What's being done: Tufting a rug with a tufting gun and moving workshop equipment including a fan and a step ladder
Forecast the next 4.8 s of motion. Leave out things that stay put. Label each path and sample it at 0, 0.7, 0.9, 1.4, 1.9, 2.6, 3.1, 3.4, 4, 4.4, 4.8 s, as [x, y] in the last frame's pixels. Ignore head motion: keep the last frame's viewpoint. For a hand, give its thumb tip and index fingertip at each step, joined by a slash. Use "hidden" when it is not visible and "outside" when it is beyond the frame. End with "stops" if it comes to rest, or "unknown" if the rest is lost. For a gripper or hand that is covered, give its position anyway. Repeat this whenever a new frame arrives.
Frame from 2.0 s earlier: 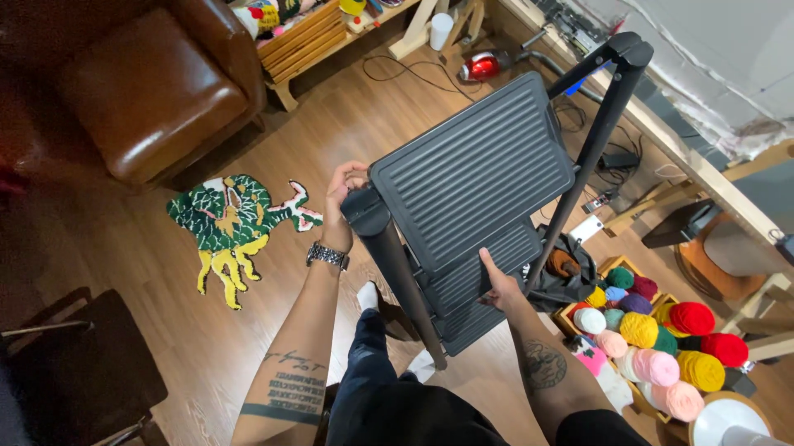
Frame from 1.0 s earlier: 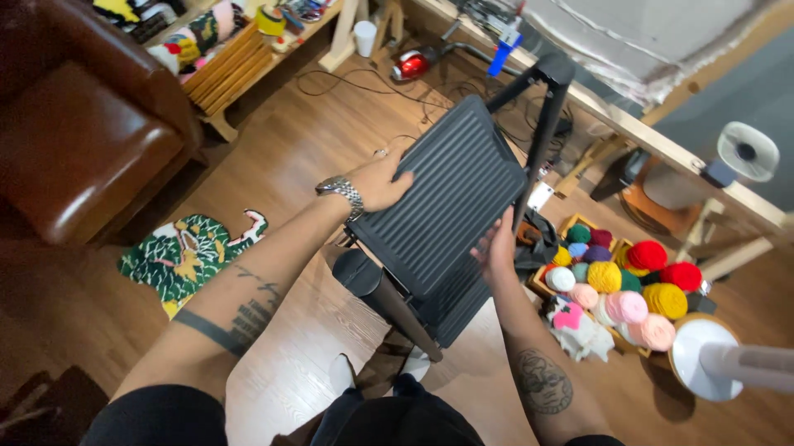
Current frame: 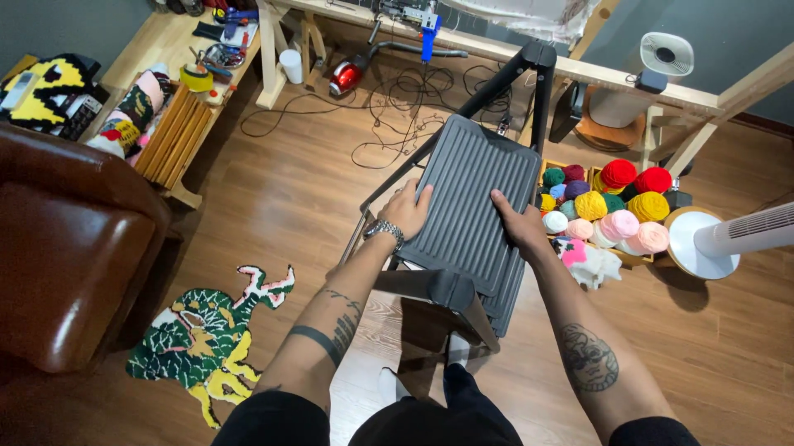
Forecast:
black folding step ladder: [469, 208] [469, 216] [472, 215] [454, 185] [318, 145] [235, 151] [237, 120] [230, 117] [219, 121] [219, 129] [217, 119]
left hand: [429, 187]/[421, 185] [442, 179]/[422, 207] [442, 176]/[421, 206] [398, 150]/[390, 189] [190, 127]/[225, 179] [150, 133]/[183, 173] [166, 79]/[192, 125] [153, 70]/[181, 117] [142, 63]/[178, 107] [152, 75]/[180, 115] outside
right hand: [495, 193]/[511, 211] [488, 170]/[513, 189] [496, 181]/[519, 201] [457, 165]/[475, 175] [270, 124]/[301, 120] [184, 100]/[207, 96] [196, 56]/[217, 58] [180, 41]/[205, 44] [166, 43]/[191, 46] [176, 21]/[201, 39] [352, 20]/[365, 25]

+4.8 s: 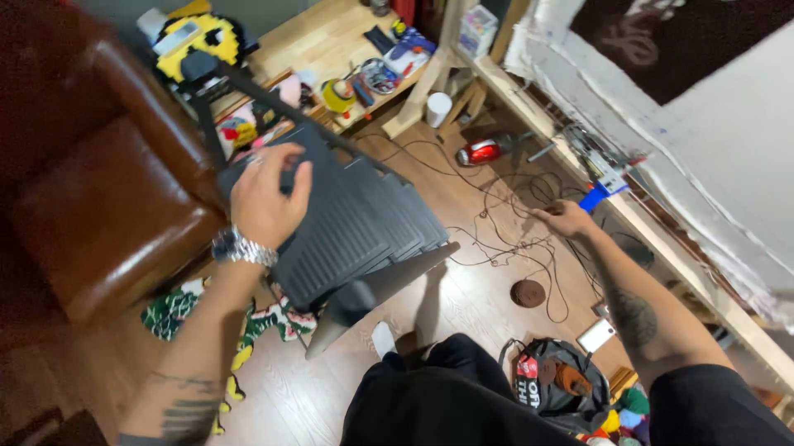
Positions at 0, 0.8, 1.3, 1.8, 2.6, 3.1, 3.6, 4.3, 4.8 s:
tufting gun with blue handle: [598, 166] [598, 166] [598, 166] [598, 166] [598, 166] [598, 166] [604, 166] [601, 175] [586, 185]
left hand: [306, 165]/[301, 150] [602, 121]/[591, 123] [652, 118]/[642, 124] [610, 58]/[602, 64] [608, 77]/[599, 85] [564, 119]/[556, 123] [572, 124]/[565, 127] [562, 146]/[554, 140] [533, 163]/[534, 162]
right hand: [526, 213]/[538, 214] [714, 161]/[710, 171] [789, 188]/[779, 202] [678, 122]/[668, 138] [632, 155]/[627, 167] [621, 161]/[622, 174] [625, 157]/[637, 173] [619, 166]/[631, 179] [602, 177]/[615, 190]

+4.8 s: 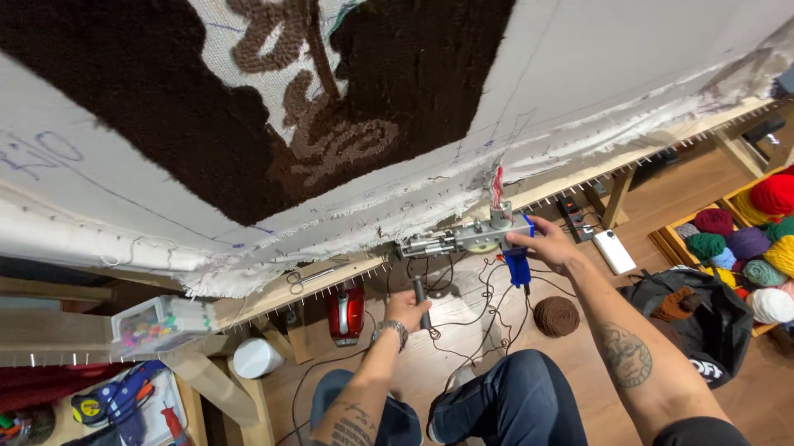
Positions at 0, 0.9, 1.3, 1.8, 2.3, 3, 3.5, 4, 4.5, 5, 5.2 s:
tufting gun with blue handle: [478, 234] [484, 244] [453, 257] [491, 265] [498, 258] [506, 265] [502, 263] [506, 261] [492, 251] [527, 265] [529, 267]
left hand: [430, 306]/[423, 298] [417, 313]/[407, 306] [388, 312]/[393, 326] [404, 307]/[408, 328] [421, 341]/[392, 295] [419, 361]/[413, 335] [403, 370]/[403, 346] [412, 363]/[408, 341] [385, 360]/[407, 350] [415, 362]/[412, 341] [423, 360]/[406, 348]
right hand: [510, 238]/[525, 220] [558, 323]/[587, 263] [546, 361]/[583, 279] [547, 389]/[548, 353] [543, 393]/[555, 392] [555, 398]/[562, 386] [549, 400]/[550, 390] [550, 394]/[552, 387] outside/[682, 441] outside/[285, 423] outside/[287, 429]

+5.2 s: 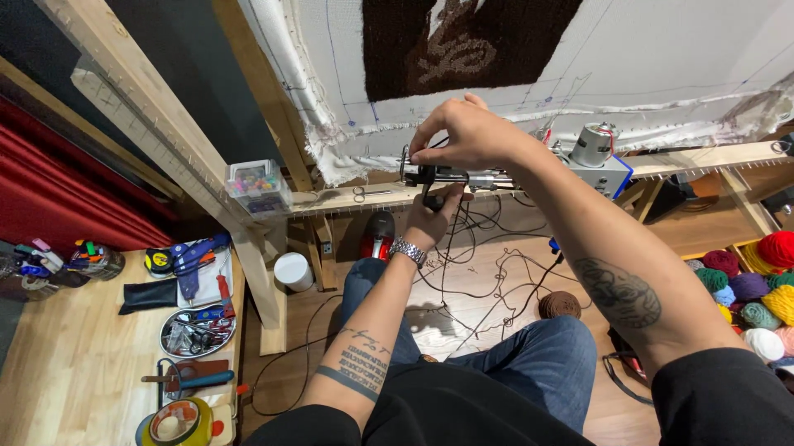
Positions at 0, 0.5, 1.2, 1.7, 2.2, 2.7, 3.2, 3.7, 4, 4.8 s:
tufting gun with blue handle: [558, 176] [566, 178] [519, 147] [514, 105] [496, 95] [470, 100] [473, 103] [498, 107] [509, 131] [513, 137]
ball of dark brown yarn: [560, 306] [560, 306] [560, 306] [560, 306] [557, 308] [555, 311] [545, 315] [536, 319] [530, 322] [592, 266]
left hand: [478, 189]/[461, 197] [476, 181]/[467, 190] [429, 190]/[433, 192] [423, 155]/[429, 163] [403, 153]/[414, 157] [389, 159]/[397, 160] [393, 158]/[400, 162] [414, 151]/[420, 155] [424, 164]/[433, 172] [424, 169]/[428, 176]
right hand: [410, 162]/[408, 159] [412, 159]/[409, 157] [564, 220]/[562, 197] [531, 243]/[536, 242] [529, 315]/[535, 280] [600, 245]/[592, 258] [634, 203]/[625, 223] [601, 335]/[603, 340] [613, 334]/[614, 342] [614, 310]/[613, 315]

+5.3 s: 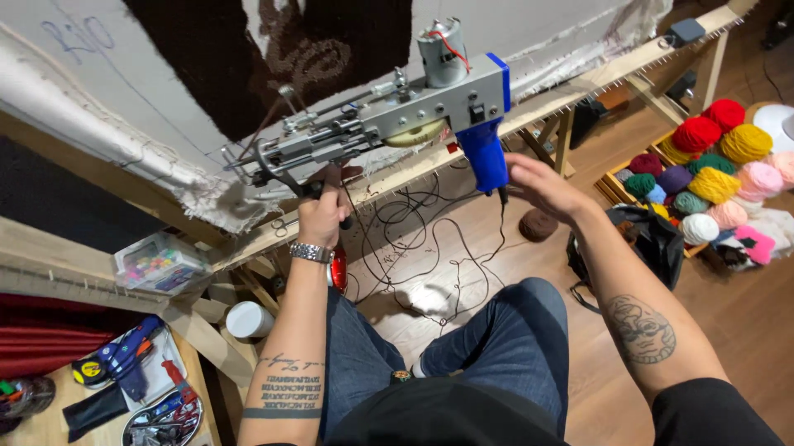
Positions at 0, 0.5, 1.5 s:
tufting gun with blue handle: [409, 115] [441, 132] [455, 106]
left hand: [332, 187]/[340, 188] [358, 187]/[360, 187] [362, 101]/[349, 137]
right hand: [509, 168]/[489, 156] [487, 157]/[480, 169] [466, 170]/[476, 170]

